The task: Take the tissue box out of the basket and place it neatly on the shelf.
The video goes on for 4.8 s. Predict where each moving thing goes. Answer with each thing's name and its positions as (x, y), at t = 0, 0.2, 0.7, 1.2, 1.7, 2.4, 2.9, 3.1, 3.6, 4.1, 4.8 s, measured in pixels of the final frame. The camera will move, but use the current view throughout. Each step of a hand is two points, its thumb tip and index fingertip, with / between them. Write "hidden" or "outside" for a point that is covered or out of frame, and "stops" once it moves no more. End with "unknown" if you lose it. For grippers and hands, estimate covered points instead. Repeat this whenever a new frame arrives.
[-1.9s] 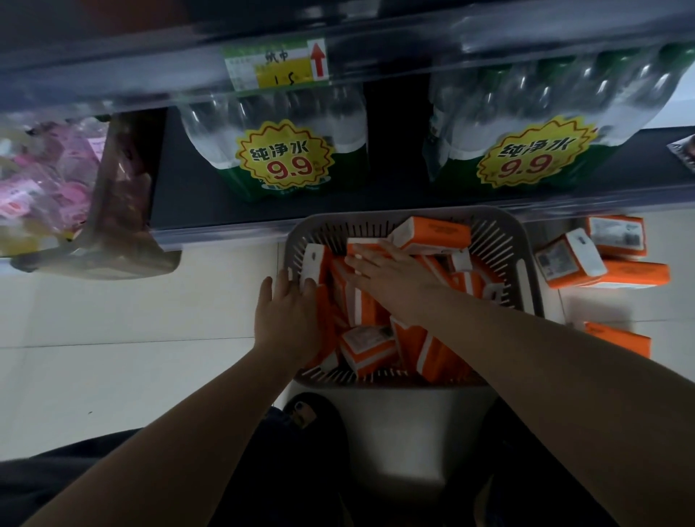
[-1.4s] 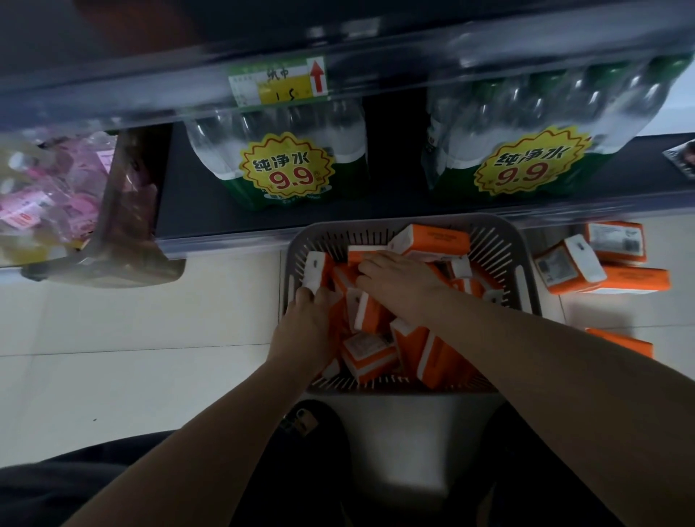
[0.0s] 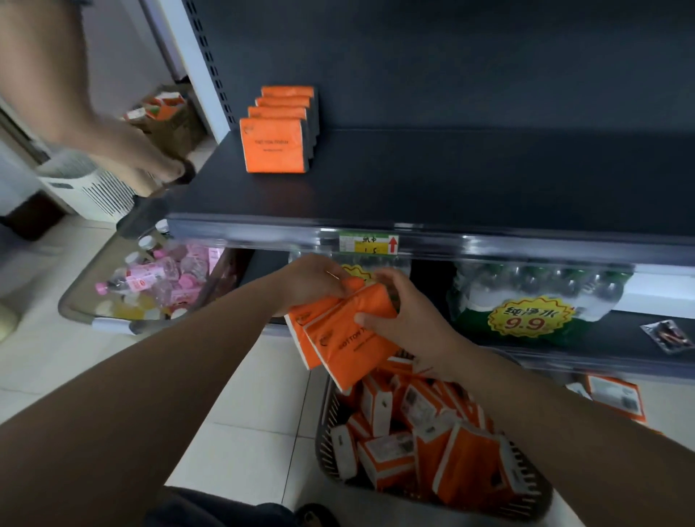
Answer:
pair of orange tissue packs: (345, 335) (346, 315) (336, 270) (296, 201) (270, 165) (268, 174) (266, 177) (267, 177) (268, 179) (268, 178) (256, 177)
left hand: (353, 291)/(356, 283) (352, 273)/(361, 266) (317, 189)/(309, 181) (279, 196)/(271, 173) (243, 151)/(241, 136) (242, 159)/(244, 143) (242, 163)/(240, 147) (245, 161)/(241, 149) (245, 164)/(240, 152) (241, 177)/(215, 130) (324, 221)/(315, 169)
right hand: (352, 315)/(367, 270) (352, 293)/(355, 270) (340, 243)/(344, 240) (303, 175)/(330, 177) (285, 148)/(299, 143) (274, 163)/(286, 144) (274, 167)/(288, 142) (275, 168)/(284, 143) (275, 170)/(289, 149) (280, 173)/(312, 145) (351, 224)/(356, 174)

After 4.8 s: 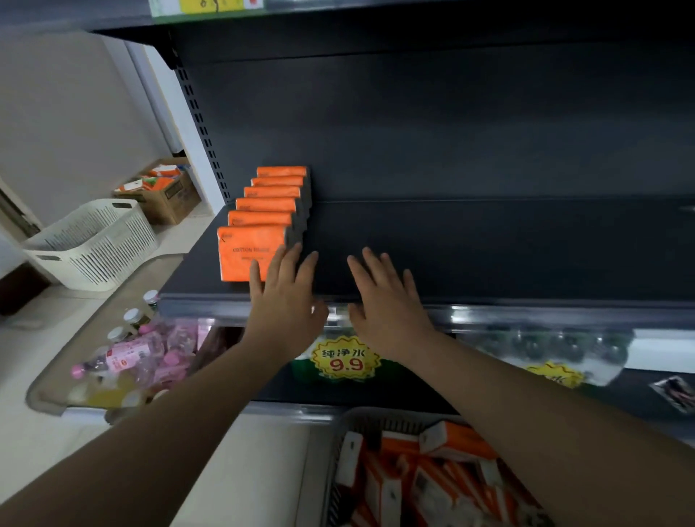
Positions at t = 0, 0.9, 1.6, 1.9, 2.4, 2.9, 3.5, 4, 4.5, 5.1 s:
pair of orange tissue packs: hidden outside outside outside outside (439, 525) (439, 466) (421, 345) (384, 237) (366, 203)
left hand: (321, 298)/(311, 248) (427, 485)/(413, 430) outside/(441, 507) outside/(432, 512) (431, 504)/(434, 481) (449, 455)/(434, 440) (463, 386)/(449, 368) (391, 278)/(378, 277) (370, 229)/(368, 226) (354, 205)/(357, 193)
right hand: (349, 301)/(352, 251) (462, 490)/(447, 426) outside/(470, 503) outside/(475, 505) outside/(463, 505) (455, 513)/(466, 485) (445, 444)/(465, 417) (434, 330)/(457, 304) (397, 227)/(418, 215) (379, 195)/(383, 179)

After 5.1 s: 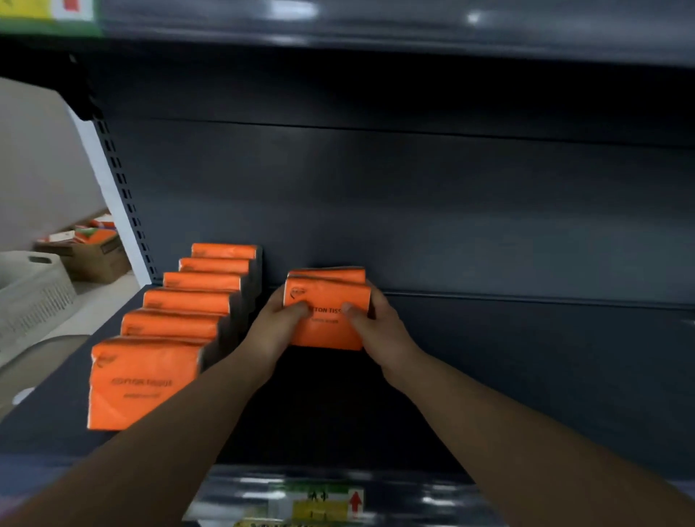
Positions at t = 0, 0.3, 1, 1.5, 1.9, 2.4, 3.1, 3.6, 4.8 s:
pair of orange tissue packs: (327, 311) (328, 297) (325, 290) stops
left hand: (310, 311)/(317, 291) (305, 308)/(315, 280) (303, 298)/(307, 273) (305, 288)/(299, 278) (301, 286)/(293, 260) (322, 317)/(315, 260) (365, 466)/(357, 388) outside outside
right hand: (345, 298)/(351, 275) (342, 291)/(354, 268) (346, 286)/(341, 265) (345, 282)/(347, 261) (342, 279)/(357, 247) (356, 313)/(357, 263) (411, 470)/(406, 393) outside outside

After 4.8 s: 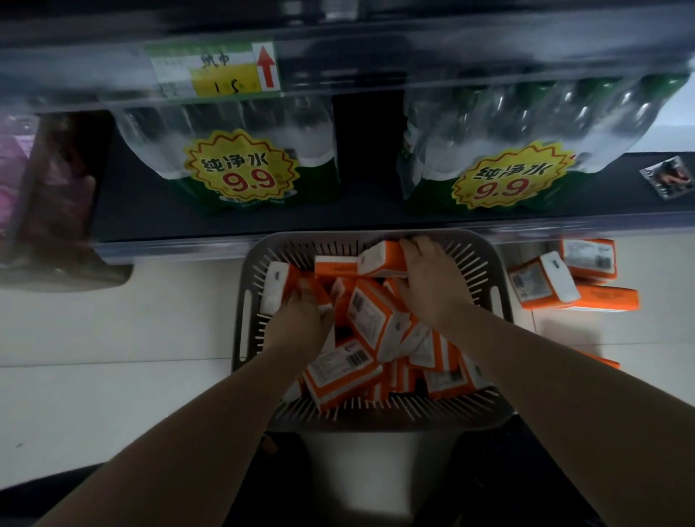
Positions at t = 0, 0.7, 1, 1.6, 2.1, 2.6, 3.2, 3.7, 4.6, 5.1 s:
pair of orange tissue packs: (386, 260) (389, 262) (379, 266) (345, 276) (315, 238) (265, 159) outside outside outside outside
left hand: (332, 305)/(309, 286) (293, 309)/(288, 313) (296, 301)/(290, 305) (289, 286)/(287, 285) (241, 205)/(281, 228) (176, 122)/(223, 124) outside outside outside outside
right hand: (394, 273)/(402, 235) (400, 274)/(406, 249) (406, 284)/(401, 254) (399, 306)/(392, 269) (343, 322)/(343, 270) (236, 231)/(237, 161) outside outside outside outside

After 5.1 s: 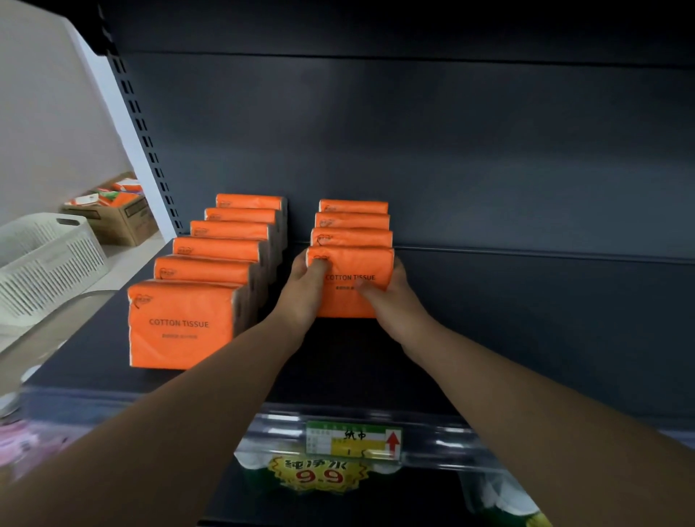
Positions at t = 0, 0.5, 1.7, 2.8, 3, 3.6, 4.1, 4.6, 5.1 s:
pair of orange tissue packs: (350, 279) (349, 280) (344, 262) stops
left hand: (324, 254)/(323, 243) (332, 262)/(307, 239) (438, 487)/(429, 376) outside outside outside outside outside outside
right hand: (352, 276)/(370, 252) (356, 283)/(370, 249) (485, 497)/(486, 394) outside outside outside outside outside outside

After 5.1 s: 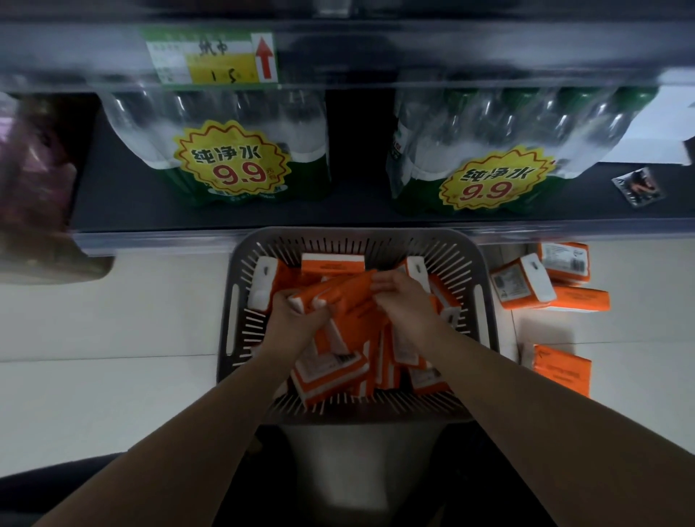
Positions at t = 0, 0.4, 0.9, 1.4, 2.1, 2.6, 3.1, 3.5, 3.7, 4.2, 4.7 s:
pair of orange tissue packs: (344, 311) (335, 287) (300, 216) outside outside outside outside outside outside outside outside
left hand: (333, 305)/(299, 287) (313, 278)/(290, 256) (247, 194)/(218, 157) outside outside outside outside outside outside outside outside
right hand: (377, 295)/(367, 278) (360, 277)/(362, 258) (336, 218)/(320, 177) outside outside outside outside outside outside outside (310, 23)/outside

